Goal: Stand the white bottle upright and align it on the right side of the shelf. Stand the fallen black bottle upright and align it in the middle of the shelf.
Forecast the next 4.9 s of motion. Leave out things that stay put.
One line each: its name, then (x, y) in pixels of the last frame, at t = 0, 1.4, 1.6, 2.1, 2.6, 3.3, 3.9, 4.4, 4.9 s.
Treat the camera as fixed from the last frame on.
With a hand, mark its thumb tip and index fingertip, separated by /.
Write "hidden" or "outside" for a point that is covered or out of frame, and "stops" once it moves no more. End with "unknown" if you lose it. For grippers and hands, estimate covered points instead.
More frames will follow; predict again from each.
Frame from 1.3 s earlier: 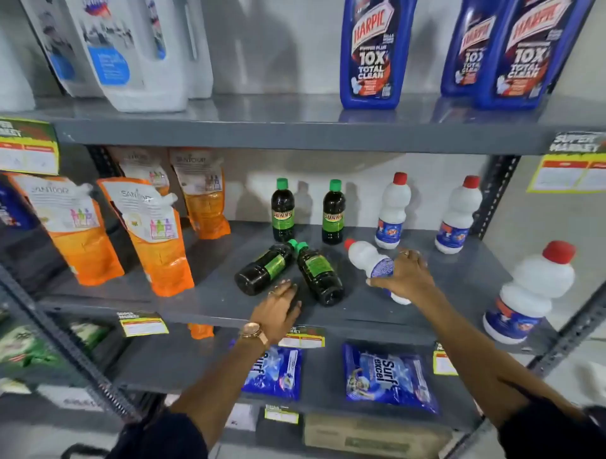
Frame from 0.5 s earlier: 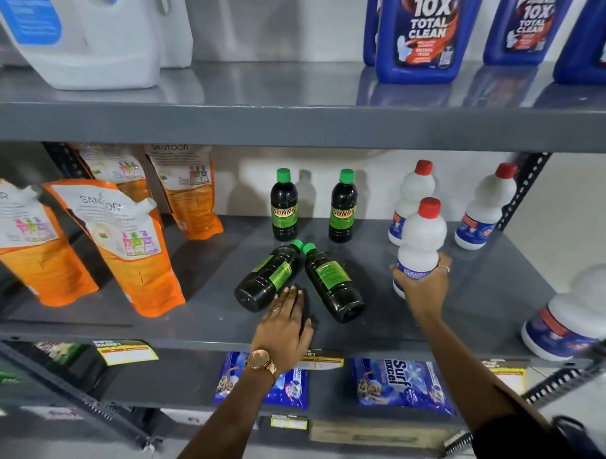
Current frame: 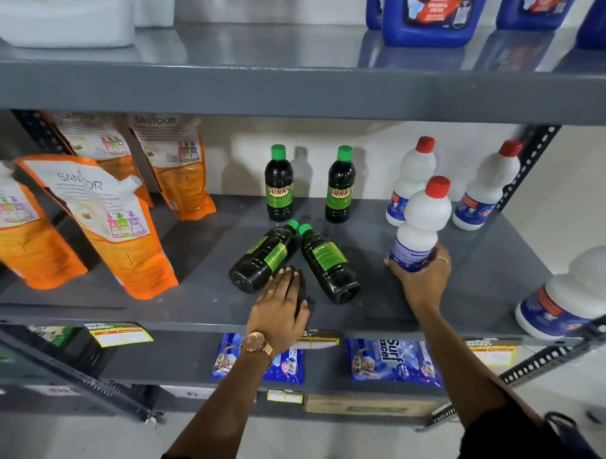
white bottle with red cap: (419, 227) (426, 229) (425, 230) (443, 257) (457, 281) (465, 286) stops
black bottle with green cap: (329, 264) (329, 264) (329, 264) (329, 264) (329, 264) (322, 259) (349, 229) (350, 233) (350, 237)
left hand: (304, 301)/(294, 274) (306, 301)/(293, 277) (307, 301)/(294, 275) (307, 301)/(293, 275) (307, 304)/(294, 277) (219, 290)/(214, 273) (222, 283)/(220, 262) stops
right hand: (386, 260)/(423, 242) (395, 262)/(434, 248) (400, 267)/(432, 247) (414, 297)/(442, 284) (425, 322)/(457, 306) (303, 272)/(344, 253) (321, 242)/(362, 229) (324, 259)/(353, 238) (323, 265)/(354, 250)

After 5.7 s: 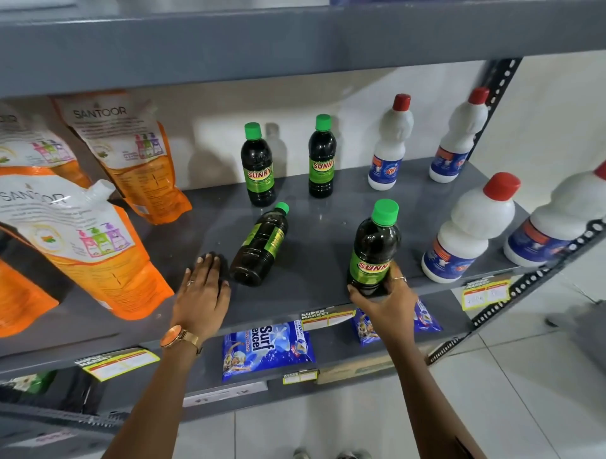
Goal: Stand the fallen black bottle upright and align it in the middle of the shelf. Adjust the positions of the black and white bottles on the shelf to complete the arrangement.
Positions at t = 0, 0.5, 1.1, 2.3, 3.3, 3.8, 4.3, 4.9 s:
black bottle with green cap: (260, 245) (260, 245) (260, 245) (269, 220) (275, 267) (273, 268) (270, 269) (266, 268)
left hand: (226, 281)/(214, 257) (226, 282)/(214, 259) (224, 282)/(215, 259) (223, 281)/(214, 254) (223, 283)/(213, 258) (274, 320)/(243, 270) (289, 316)/(262, 282) (299, 317)/(254, 279)
right hand: (348, 289)/(374, 260) (345, 316)/(379, 295) (240, 230)/(265, 243) (251, 256)/(270, 227) (267, 314)/(281, 281) (359, 308)/(403, 273) (353, 303)/(372, 266) (368, 312)/(382, 264)

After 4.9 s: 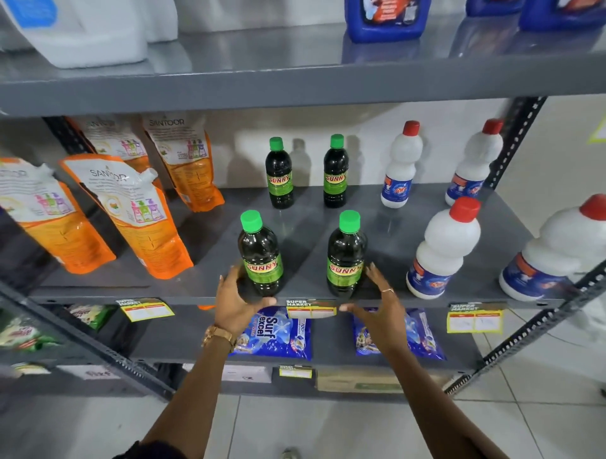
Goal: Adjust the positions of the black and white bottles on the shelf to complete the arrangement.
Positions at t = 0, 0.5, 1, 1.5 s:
left hand: (280, 300)/(251, 263) (365, 297)/(326, 260) (371, 296)/(343, 278) (370, 300)/(338, 276)
right hand: (340, 308)/(364, 270) (415, 302)/(429, 281) (421, 298)/(433, 278) (416, 301)/(434, 280)

